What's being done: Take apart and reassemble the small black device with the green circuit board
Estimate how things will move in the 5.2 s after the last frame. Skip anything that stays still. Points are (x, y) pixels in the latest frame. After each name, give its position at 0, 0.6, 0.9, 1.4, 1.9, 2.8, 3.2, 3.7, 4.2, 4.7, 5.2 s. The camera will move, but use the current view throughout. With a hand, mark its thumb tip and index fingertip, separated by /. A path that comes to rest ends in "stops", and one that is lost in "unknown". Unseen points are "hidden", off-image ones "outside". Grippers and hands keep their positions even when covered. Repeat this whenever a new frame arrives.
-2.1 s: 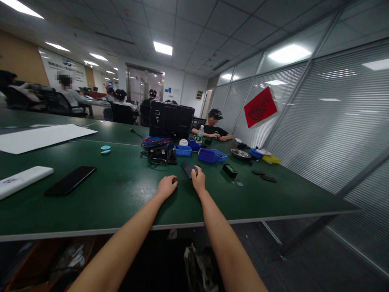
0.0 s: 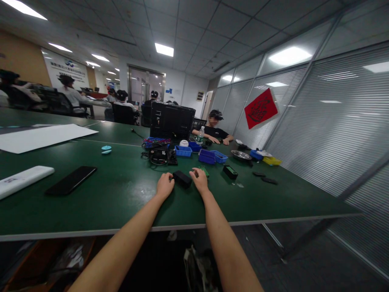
black device casing: (182, 178) (183, 181) (183, 182) (185, 184) (182, 180) (182, 181) (181, 180) (185, 178) (196, 175) (191, 174) (181, 174)
green circuit board with display: (205, 173) (204, 172) (204, 172) (190, 174) (195, 164) (182, 175) (180, 177) (186, 174) (196, 171) (187, 174) hidden
left hand: (172, 180)/(173, 178) (182, 184)/(178, 172) (181, 186)/(178, 172) (182, 190)/(181, 174) (178, 185)/(175, 174) (177, 185)/(174, 171) (176, 184)/(173, 170) stops
right hand: (192, 173)/(193, 170) (196, 171)/(194, 173) (203, 174)/(210, 172) (193, 177)/(195, 172) (198, 170)/(198, 166) (189, 180)/(187, 173) (188, 180)/(187, 173) (188, 180)/(191, 174) (197, 174)/(200, 173) (190, 178)/(196, 171) (182, 184)/(183, 173)

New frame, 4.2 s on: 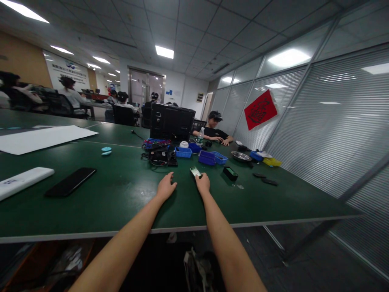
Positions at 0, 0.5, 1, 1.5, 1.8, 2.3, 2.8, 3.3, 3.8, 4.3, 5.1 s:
black device casing: (196, 176) (191, 174) (181, 175) (176, 178) (171, 175) (146, 170) (112, 167) (114, 167) (129, 169) (160, 173) (183, 173)
green circuit board with display: (196, 172) (186, 174) hidden hidden hidden hidden hidden hidden hidden hidden hidden
left hand: (175, 184)/(173, 173) (175, 183)/(174, 174) (174, 183)/(174, 174) (178, 181)/(174, 171) (171, 181)/(169, 171) (147, 175)/(141, 167) (120, 170)/(102, 165) (119, 171)/(107, 170) (133, 174)/(123, 171) (163, 179)/(156, 175) (176, 185)/(176, 178)
right hand: (197, 175)/(200, 174) (190, 179)/(196, 172) (182, 185)/(183, 174) (184, 178)/(179, 175) (185, 178)/(181, 177) (186, 177)/(183, 179) (185, 178)/(183, 178) (188, 177)/(186, 176) (188, 176)/(184, 177) (188, 176)/(185, 176) (183, 177)/(189, 171)

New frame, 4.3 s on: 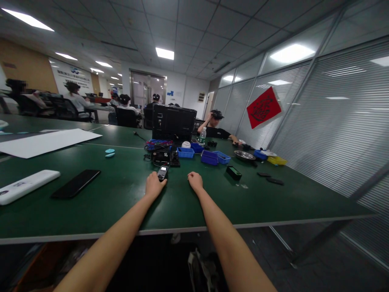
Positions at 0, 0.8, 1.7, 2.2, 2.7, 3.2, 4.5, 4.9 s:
black device casing: (162, 174) (185, 173) (206, 165) (184, 179) (182, 177) (185, 184) stops
left hand: (165, 179)/(158, 176) (179, 185)/(179, 179) (175, 182)/(176, 179) (175, 182)/(176, 179) (176, 180)/(175, 174) (178, 179)/(178, 177) (183, 187)/(177, 174) (180, 188)/(177, 178)
right hand: (190, 176)/(188, 177) (185, 177)/(192, 171) (204, 170)/(211, 169) (192, 173)/(191, 180) (186, 180)/(187, 175) (200, 175)/(204, 172) (200, 175)/(205, 172) (199, 171)/(198, 169)

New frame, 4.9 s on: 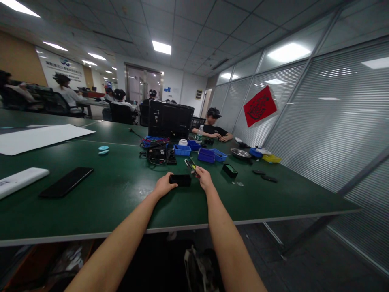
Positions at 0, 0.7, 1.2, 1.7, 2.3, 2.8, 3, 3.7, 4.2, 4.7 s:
black device casing: (180, 180) (181, 179) (181, 179) (185, 176) (196, 173) (195, 172) (193, 172) (194, 169) (197, 171) (179, 173)
green circuit board with display: (191, 167) (183, 172) (182, 172) (185, 171) (198, 170) (193, 170) hidden hidden hidden hidden
right hand: (196, 169)/(195, 167) (189, 176)/(187, 169) (187, 177)/(186, 171) (190, 175)/(190, 170) (197, 173)/(202, 170) (197, 174)/(199, 170) (195, 176)/(198, 170) (186, 174)/(189, 168) (194, 175)/(201, 174) (177, 177)/(183, 169)

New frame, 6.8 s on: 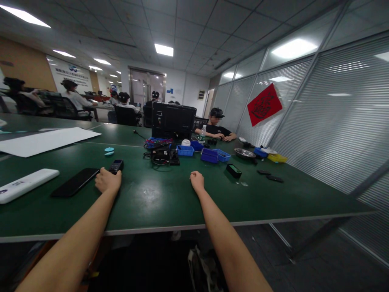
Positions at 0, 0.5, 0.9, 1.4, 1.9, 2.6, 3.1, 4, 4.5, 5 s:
black device casing: (116, 168) (119, 168) (120, 168) (136, 171) (179, 174) (201, 171) (206, 171) (206, 171) (208, 170) (193, 173)
left hand: (121, 171)/(103, 170) (123, 172)/(111, 171) (125, 172)/(111, 171) (139, 175)/(130, 174) (181, 181)/(174, 176) (167, 176)/(167, 173) stops
right hand: (193, 176)/(191, 174) (193, 176)/(190, 174) (193, 174)/(190, 174) (193, 174)/(190, 173) (193, 173)/(191, 172) (200, 175)/(205, 169) (203, 174)/(211, 169) (204, 175)/(212, 172) (208, 173)/(214, 171) (200, 169)/(195, 174)

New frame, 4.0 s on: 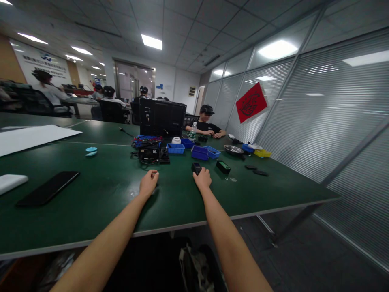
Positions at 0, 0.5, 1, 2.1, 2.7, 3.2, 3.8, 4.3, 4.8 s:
black device casing: (197, 169) (198, 168) (183, 171) (179, 175) stops
left hand: (158, 174)/(157, 173) (158, 175)/(158, 174) (159, 175)/(158, 174) (159, 175)/(159, 175) (158, 176)/(159, 177) outside/(305, 289) (162, 168)/(165, 158) (163, 177)/(161, 170) (160, 176)/(158, 171)
right hand: (194, 173)/(202, 169) (198, 170)/(205, 168) (190, 167)/(185, 172) (197, 169)/(196, 173) (193, 174)/(192, 177) (109, 199)/(111, 202) (186, 168)/(189, 166) (202, 169)/(203, 169) (204, 168)/(203, 172)

